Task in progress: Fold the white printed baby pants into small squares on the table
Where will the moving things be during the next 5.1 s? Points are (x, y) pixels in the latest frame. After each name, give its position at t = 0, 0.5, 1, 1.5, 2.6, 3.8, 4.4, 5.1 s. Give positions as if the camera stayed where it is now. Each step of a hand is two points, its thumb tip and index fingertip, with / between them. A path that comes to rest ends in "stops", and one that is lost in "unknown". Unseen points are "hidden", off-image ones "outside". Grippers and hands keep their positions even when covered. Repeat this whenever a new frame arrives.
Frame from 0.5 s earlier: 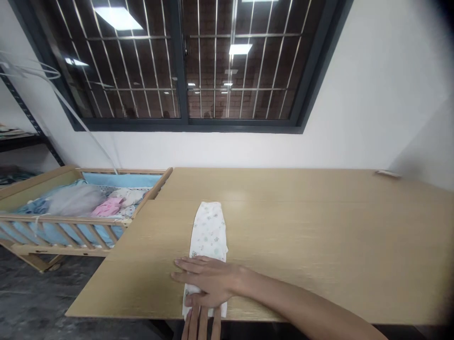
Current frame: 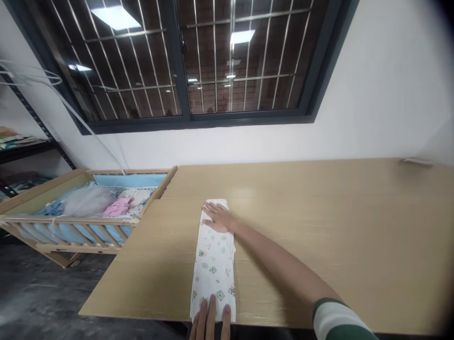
white printed baby pants: (214, 257) (214, 257) (214, 257) (239, 273) (230, 233) (227, 226) (225, 221) (225, 220)
right hand: (202, 220)/(202, 207) (213, 206)/(208, 197) (237, 320)/(226, 288) (265, 326)/(246, 323) (216, 241)/(207, 230) (237, 238)/(233, 228) (235, 214)/(237, 211) (224, 228)/(223, 212)

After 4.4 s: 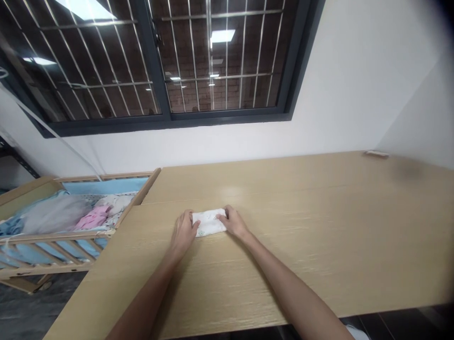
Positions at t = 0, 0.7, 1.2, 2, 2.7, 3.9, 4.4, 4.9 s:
white printed baby pants: (209, 222) (209, 221) (209, 223) (215, 228) (211, 227) (207, 269) outside outside
left hand: (197, 219)/(194, 212) (207, 228)/(198, 213) (210, 231)/(204, 214) (210, 231)/(203, 218) (231, 260)/(229, 253) (201, 264)/(192, 271) unknown
right hand: (220, 213)/(221, 211) (208, 230)/(207, 213) (216, 237)/(212, 212) (220, 206)/(225, 201) (203, 235)/(195, 231) (212, 253)/(212, 245) outside outside

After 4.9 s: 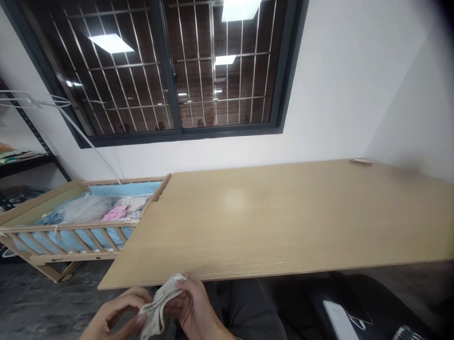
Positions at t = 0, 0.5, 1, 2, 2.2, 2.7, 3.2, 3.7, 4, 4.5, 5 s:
white printed baby pants: (160, 304) (172, 305) (178, 290) (219, 246) (219, 242) (218, 236) (218, 235) (221, 233) (219, 233) (205, 233) (202, 241)
left hand: (147, 309)/(149, 314) (155, 292)/(158, 290) (126, 275)/(125, 270) (198, 213)/(195, 210) (199, 209)/(195, 205) (200, 205)/(197, 201) (258, 236)/(247, 243) (270, 263)/(258, 264) (259, 257)/(257, 266) (211, 257)/(211, 274) (182, 275)/(185, 285)
right hand: (178, 282)/(179, 282) (170, 313)/(174, 285) (226, 258)/(220, 257) (234, 206)/(231, 205) (233, 201)/(231, 199) (232, 198)/(232, 197) (231, 196)/(232, 198) (233, 196)/(235, 196) (233, 198)/(235, 196) (215, 190)/(217, 187) (198, 198)/(196, 195)

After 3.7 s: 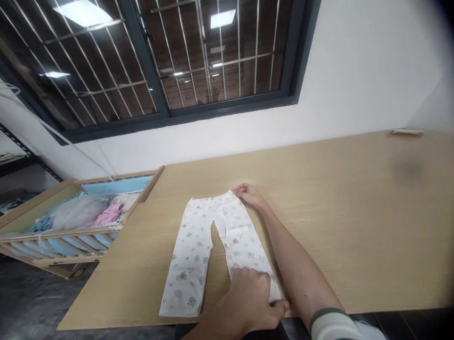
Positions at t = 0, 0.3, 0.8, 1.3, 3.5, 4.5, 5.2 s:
white printed baby pants: (216, 246) (213, 247) (191, 252) (190, 258) (195, 251) (194, 268) (209, 229)
left hand: (285, 301)/(267, 295) (268, 290)/(266, 300) (195, 296)/(194, 325) (162, 309)/(167, 322) (214, 322)/(203, 293) (171, 323)/(187, 312) (197, 204)/(199, 204)
right hand: (233, 192)/(235, 191) (234, 194)/(236, 191) (208, 186)/(212, 182) (190, 197)/(187, 193) (195, 209)/(189, 202) (219, 317)/(202, 317) (217, 206)/(214, 204)

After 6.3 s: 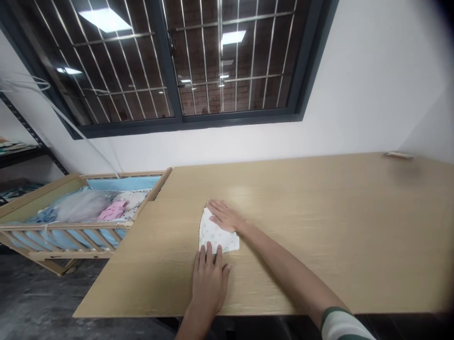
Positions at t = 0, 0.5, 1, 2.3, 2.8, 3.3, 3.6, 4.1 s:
white printed baby pants: (216, 232) (216, 226) (216, 218) (219, 215) (220, 212) (225, 223) stops
left hand: (224, 264)/(220, 246) (206, 241)/(209, 246) (204, 217)/(202, 214) (217, 220)/(211, 206) (211, 219)/(214, 211) (219, 227)/(215, 218) (225, 230)/(225, 224) (235, 246)/(234, 235)
right hand: (212, 217)/(206, 206) (232, 256)/(224, 239) (227, 213)/(227, 206) (222, 218)/(225, 202) (231, 216)/(223, 208) (226, 207)/(234, 199) (226, 207)/(224, 199) (220, 218)/(214, 210)

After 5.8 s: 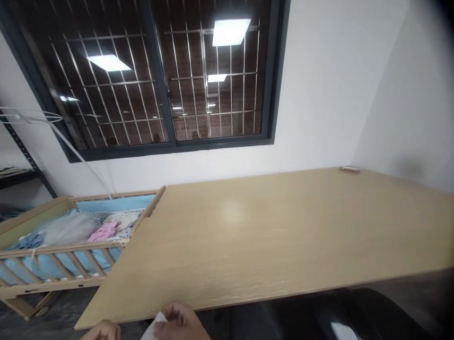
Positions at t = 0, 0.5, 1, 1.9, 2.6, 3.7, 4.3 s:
white printed baby pants: (155, 329) (160, 318) (167, 299) (214, 266) (215, 250) (205, 248) (196, 257)
right hand: (153, 326)/(162, 323) (169, 300)/(172, 300) (208, 266)/(209, 262) (229, 219)/(225, 218) (227, 209)/(226, 207) (218, 204)/(221, 201) (195, 210)/(193, 206)

